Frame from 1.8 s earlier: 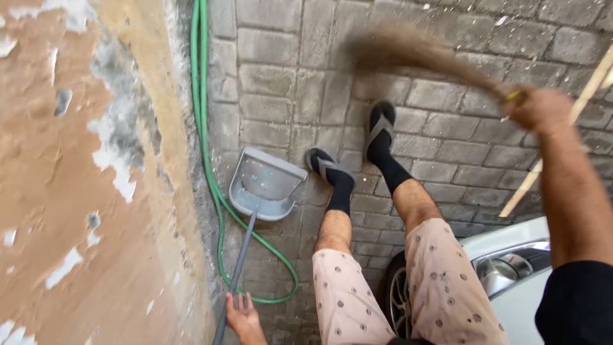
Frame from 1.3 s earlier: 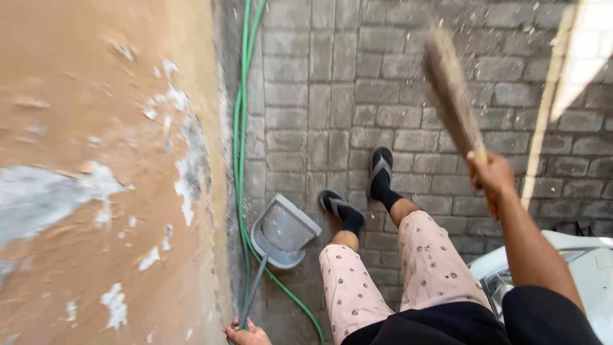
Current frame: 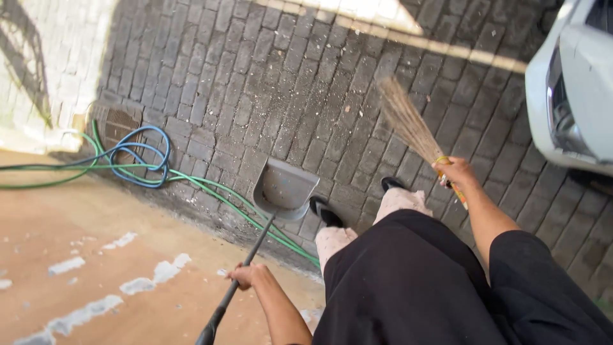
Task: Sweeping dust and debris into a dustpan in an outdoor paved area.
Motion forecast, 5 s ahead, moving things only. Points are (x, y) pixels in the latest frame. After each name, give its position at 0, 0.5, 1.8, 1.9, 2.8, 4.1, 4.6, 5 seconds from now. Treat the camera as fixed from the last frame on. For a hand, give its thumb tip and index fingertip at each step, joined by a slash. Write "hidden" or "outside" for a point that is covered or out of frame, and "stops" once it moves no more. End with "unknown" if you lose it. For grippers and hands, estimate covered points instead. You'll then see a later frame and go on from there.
gray long-handled dustpan: (284, 192) (280, 170) (288, 117) (290, 115) (273, 104) (254, 110) (248, 109) (248, 108)
stick hand broom with yellow band: (417, 132) (424, 194) (300, 150) (300, 144) (291, 135) (264, 141) (305, 126) (277, 133)
left hand: (221, 277)/(235, 271) (184, 193)/(196, 198) (239, 114)/(244, 124) (238, 113)/(242, 123) (221, 104)/(226, 113) (207, 117)/(212, 124) stops
right hand: (432, 165)/(436, 166) (411, 233)/(414, 231) (289, 184)/(296, 179) (290, 187)/(303, 178) (294, 176)/(304, 163) (269, 179)/(276, 167) (298, 153)/(304, 149) (287, 172)/(295, 158)

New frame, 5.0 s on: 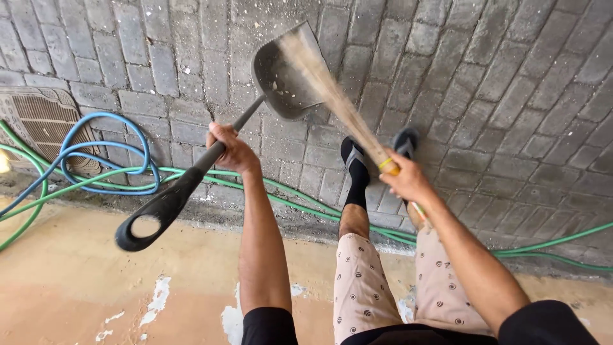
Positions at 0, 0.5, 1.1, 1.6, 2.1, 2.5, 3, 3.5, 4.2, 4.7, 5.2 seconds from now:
gray long-handled dustpan: (287, 77) (258, 86) (249, 88) (243, 101) (236, 112) (230, 120) (219, 135) (216, 139) (209, 93) (219, 76) (214, 77)
stick hand broom with yellow band: (341, 105) (406, 15) (323, 78) (294, 119) (301, 113) (326, 114) (286, 144) (320, 115) outside (368, 25) outside
left hand: (214, 121)/(229, 129) (180, 163)/(198, 168) (183, 155)/(200, 160) (181, 157)/(197, 162) (182, 157)/(198, 162) (157, 178)/(170, 181) (164, 172)/(177, 180) (143, 186)/(155, 187) (116, 171)/(128, 182) (113, 173)/(126, 182) (121, 174)/(132, 184)
right hand: (381, 176)/(385, 145) (404, 47)/(420, 9) (376, 140)/(375, 107) (337, 165)/(335, 146) (322, 168)/(324, 143) (358, 186)/(366, 153) (299, 199)/(301, 181) (360, 179)/(363, 157) (453, 62)/(471, 54) (374, 86)/(388, 65) outside

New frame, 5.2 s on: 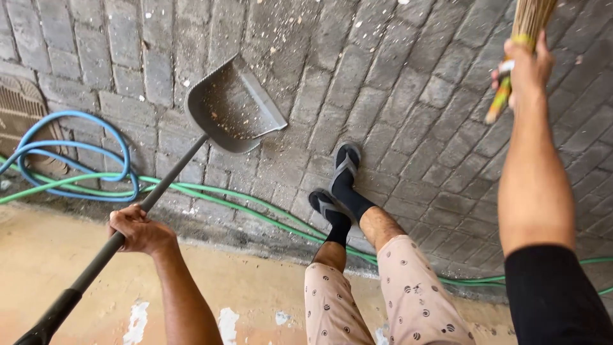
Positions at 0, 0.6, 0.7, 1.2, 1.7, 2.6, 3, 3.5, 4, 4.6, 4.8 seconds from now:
gray long-handled dustpan: (234, 107) (228, 112) (227, 111) (218, 110) (206, 119) (194, 135) (194, 137) (191, 146) (168, 151) (155, 165) (153, 169)
stick hand broom with yellow band: (527, 27) (457, 51) (473, 27) (335, 66) (354, 61) (277, 147) (351, 117) (276, 147) (255, 140) (319, 155) (290, 158)
left hand: (117, 212)/(129, 224) (126, 206)/(137, 216) (126, 205)/(136, 213) (122, 205)/(135, 215) (121, 199)/(137, 210) (125, 186)/(145, 194) (133, 185)/(147, 190) (109, 198)/(128, 203) (89, 201)/(110, 205) (73, 226)/(93, 233) (84, 219)/(102, 223)
right hand: (509, 45)/(519, 35) (451, 131)/(476, 102) (459, 82)/(491, 51) (380, 137)/(380, 103) (379, 106)/(374, 76) (319, 217)/(319, 188) (350, 179)/(368, 152) (319, 221)/(326, 190) (285, 199)/(287, 175) (322, 219)/(337, 190) (296, 218)/(305, 193)

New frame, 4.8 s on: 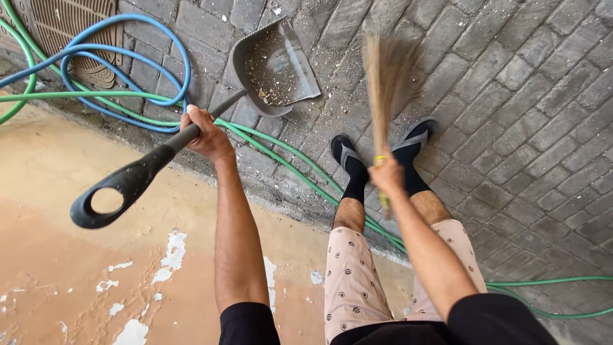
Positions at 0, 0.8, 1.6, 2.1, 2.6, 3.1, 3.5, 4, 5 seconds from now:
gray long-handled dustpan: (273, 69) (264, 93) outside hidden hidden hidden hidden hidden hidden
stick hand broom with yellow band: (380, 103) (517, 80) outside hidden hidden hidden hidden hidden hidden
left hand: (191, 106)/(204, 117) (125, 152)/(148, 170) outside unknown
right hand: (372, 168)/(386, 144) (501, 173)/(527, 130) outside outside unknown

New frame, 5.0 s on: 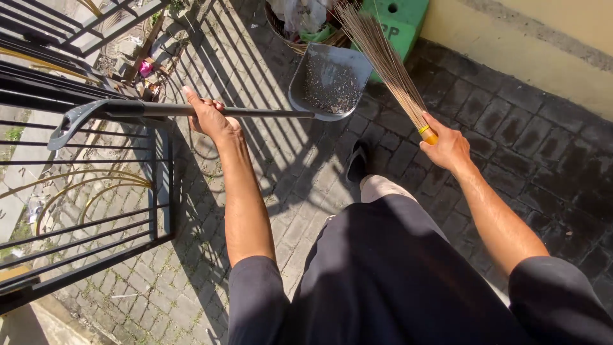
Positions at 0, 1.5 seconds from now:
gray long-handled dustpan: (329, 82) outside
stick hand broom with yellow band: (391, 73) outside
left hand: (184, 89)/(197, 101) (201, 66)/(200, 61)
right hand: (423, 144)/(426, 110) outside

